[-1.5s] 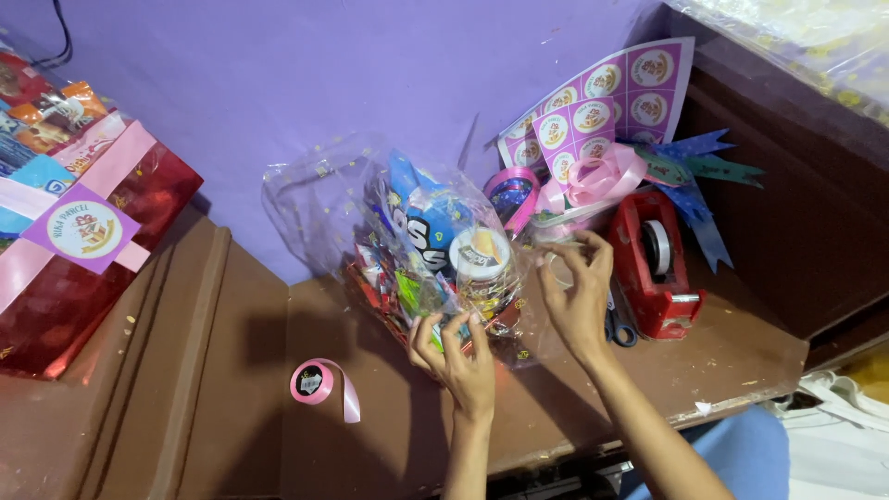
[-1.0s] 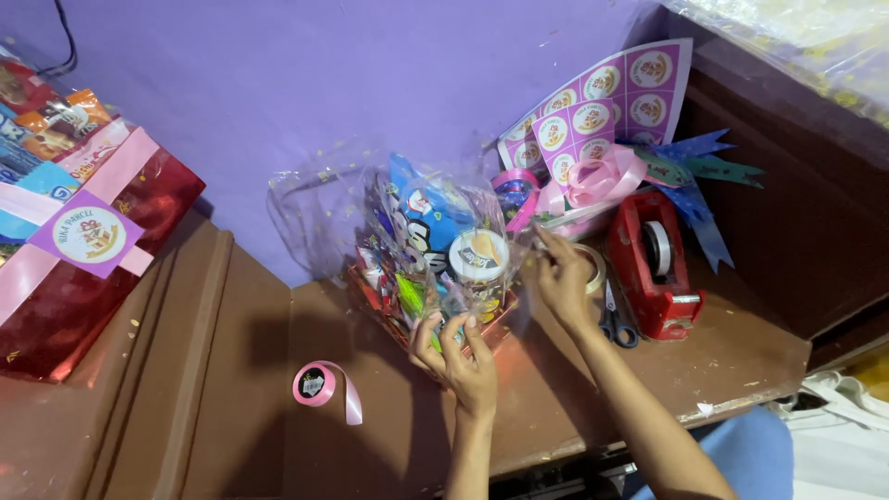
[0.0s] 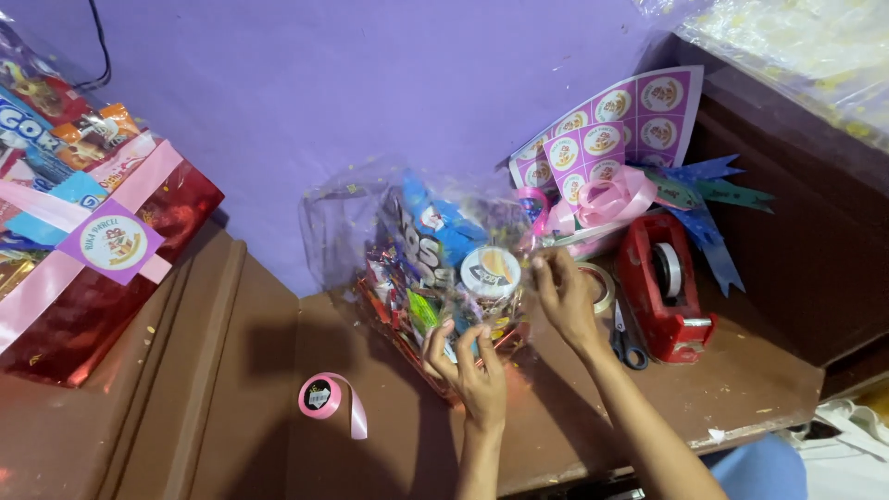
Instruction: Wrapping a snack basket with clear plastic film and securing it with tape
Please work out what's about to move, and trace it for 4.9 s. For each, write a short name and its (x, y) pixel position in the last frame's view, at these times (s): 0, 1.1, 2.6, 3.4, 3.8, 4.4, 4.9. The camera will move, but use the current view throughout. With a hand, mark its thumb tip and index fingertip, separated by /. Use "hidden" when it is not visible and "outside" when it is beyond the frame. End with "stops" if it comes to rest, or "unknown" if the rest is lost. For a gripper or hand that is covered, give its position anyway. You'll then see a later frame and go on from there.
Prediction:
left hand: (483, 329)/(479, 328) (463, 289)/(469, 270) (461, 371)/(403, 364) (456, 364)/(396, 360) (456, 367)/(395, 362) (451, 366)/(399, 360) (453, 366)/(406, 357)
right hand: (539, 262)/(536, 265) (481, 350)/(497, 328) (502, 354)/(504, 345) (477, 361)/(482, 343) (481, 354)/(488, 340) (487, 338)/(499, 333) (517, 324)/(532, 284)

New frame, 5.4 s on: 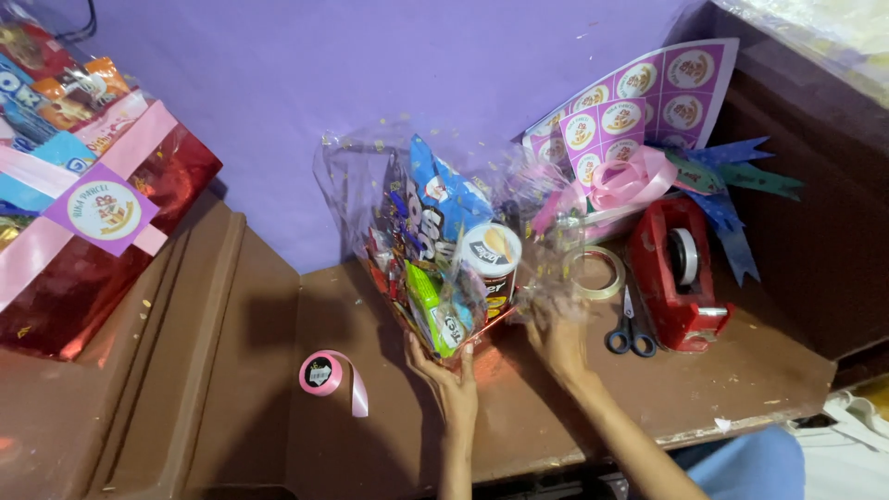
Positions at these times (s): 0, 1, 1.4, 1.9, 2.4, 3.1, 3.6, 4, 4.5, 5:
left hand: (465, 347)/(411, 336) (473, 344)/(413, 336) (472, 343)/(413, 334) (472, 345)/(412, 336) (478, 345)/(415, 337) (544, 392)/(506, 371) (679, 355)/(660, 308) (680, 337)/(697, 297) (661, 351)/(698, 300) (657, 351)/(697, 307)
right hand: (532, 316)/(528, 298) (527, 297)/(527, 291) (518, 303)/(521, 287) (518, 294)/(521, 283) (492, 344)/(491, 341) (553, 343)/(550, 337) (712, 323)/(714, 308) (703, 307)/(699, 309) (701, 315)/(699, 312) (702, 321)/(707, 326)

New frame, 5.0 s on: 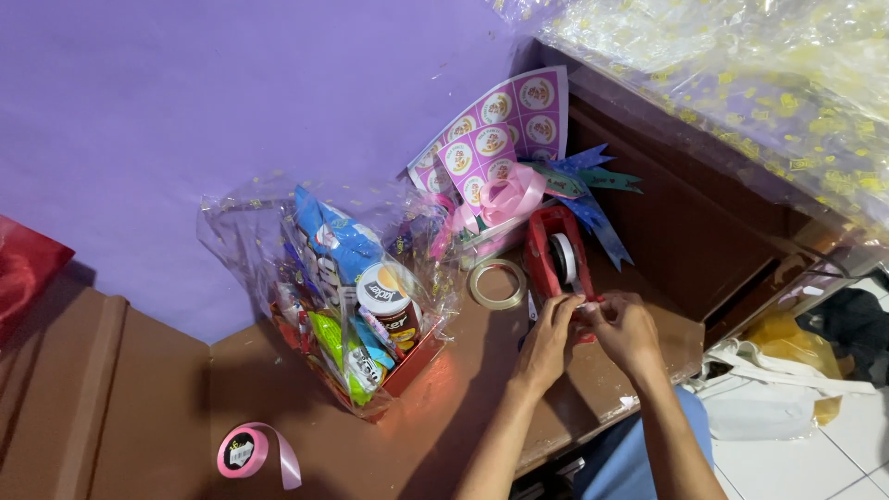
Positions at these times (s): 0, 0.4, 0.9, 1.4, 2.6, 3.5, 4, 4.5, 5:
piece of clear tape: hidden (589, 311) (596, 320) (585, 319) (572, 330) (418, 375) (411, 364) (398, 396) (383, 398)
left hand: (561, 344)/(582, 298) (568, 324)/(581, 301) (572, 322)/(581, 300) (565, 337)/(578, 302) (547, 346)/(556, 308) (431, 417)/(422, 383) (370, 415)/(374, 397) (368, 414)/(371, 400) (373, 409)/(371, 399)
right hand: (590, 309)/(597, 312) (588, 315)/(589, 323) (602, 313)/(598, 326) (584, 324)/(589, 326) (570, 333)/(574, 337) (420, 380)/(430, 374) (409, 365)/(425, 365) (402, 404)/(395, 401) (386, 398)/(385, 405)

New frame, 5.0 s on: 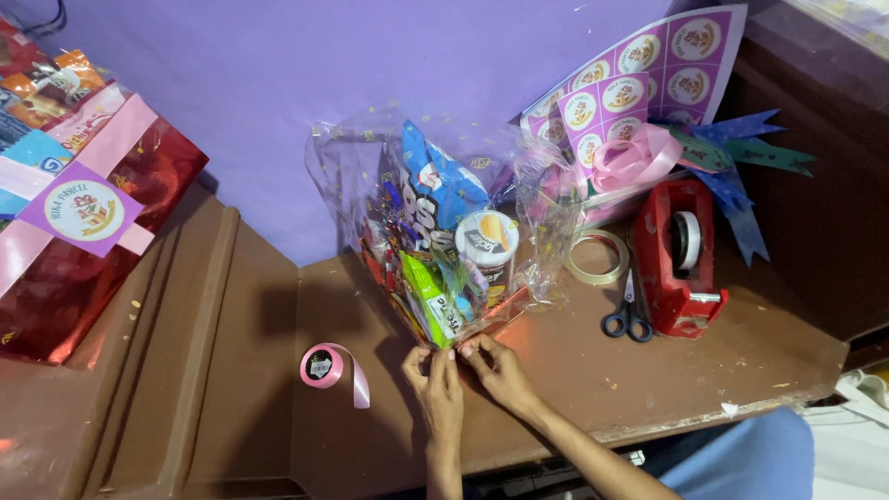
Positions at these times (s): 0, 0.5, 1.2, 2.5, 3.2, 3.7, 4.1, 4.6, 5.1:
left hand: (450, 356)/(449, 347) (455, 349)/(449, 347) (452, 350)/(450, 346) (475, 361)/(473, 346) (670, 317)/(692, 275) (648, 322)/(701, 275) (657, 319)/(704, 286) (669, 313)/(704, 286) (671, 315)/(705, 287)
right hand: (464, 349)/(462, 355) (472, 340)/(458, 352) (462, 348)/(472, 359) (508, 333)/(509, 342) (709, 292)/(714, 291) (698, 299)/(701, 297) (703, 308)/(709, 316) (696, 316)/(700, 312) (692, 315)/(692, 320)

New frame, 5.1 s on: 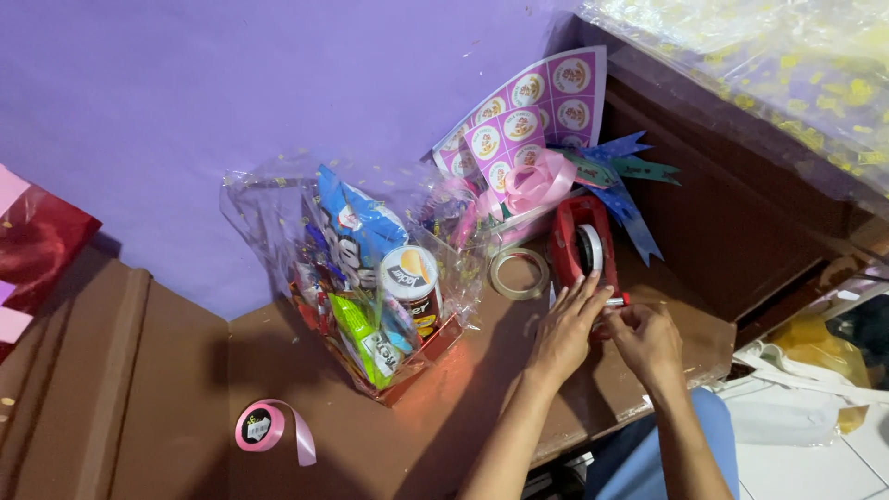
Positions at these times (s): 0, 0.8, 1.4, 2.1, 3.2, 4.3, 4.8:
piece of clear tape: (611, 308) (599, 329) (447, 360) (446, 347) (429, 352) (431, 355) hidden
left hand: (589, 319)/(612, 289) (577, 327)/(589, 291) (459, 400)/(455, 362) (417, 393)/(411, 358) (419, 390)/(416, 356) stops
right hand: (608, 316)/(609, 320) (598, 334)/(600, 332) (444, 369)/(452, 353) (446, 352)/(445, 348) (427, 353)/(428, 365) (438, 353)/(449, 355) (447, 366)/(441, 345)

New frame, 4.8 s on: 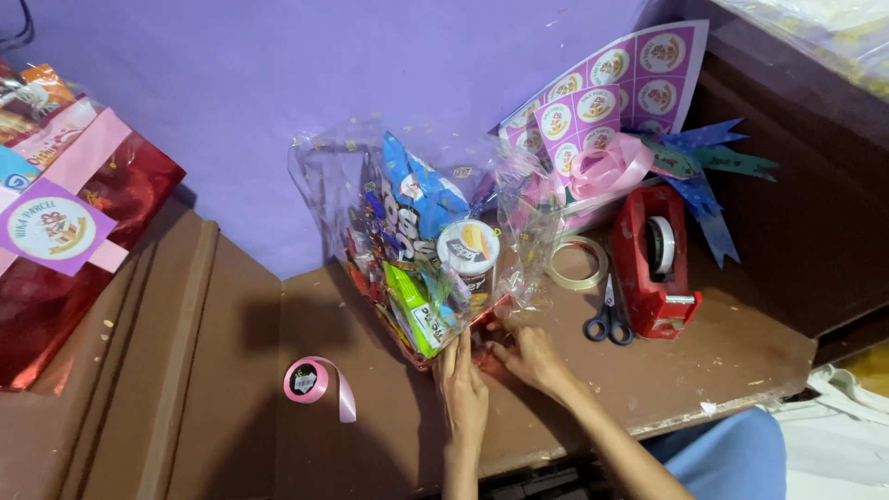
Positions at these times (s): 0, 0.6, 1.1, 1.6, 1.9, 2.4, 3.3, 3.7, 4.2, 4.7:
left hand: (468, 366)/(466, 327) (466, 364)/(468, 327) (464, 373)/(468, 337) (442, 379)/(413, 365) (430, 374)/(403, 363) (481, 369)/(468, 362) (485, 334)/(488, 308) (500, 339)/(510, 323) (506, 362)/(495, 364) (449, 352)/(444, 323)
right hand: (493, 346)/(489, 325) (476, 331)/(494, 329) (483, 329)/(503, 331) (517, 317)/(513, 322) (516, 326)/(509, 315) (536, 315)/(548, 308) (537, 293)/(551, 300) (538, 303)/(553, 293) (533, 297)/(542, 286) (525, 294)/(538, 274)

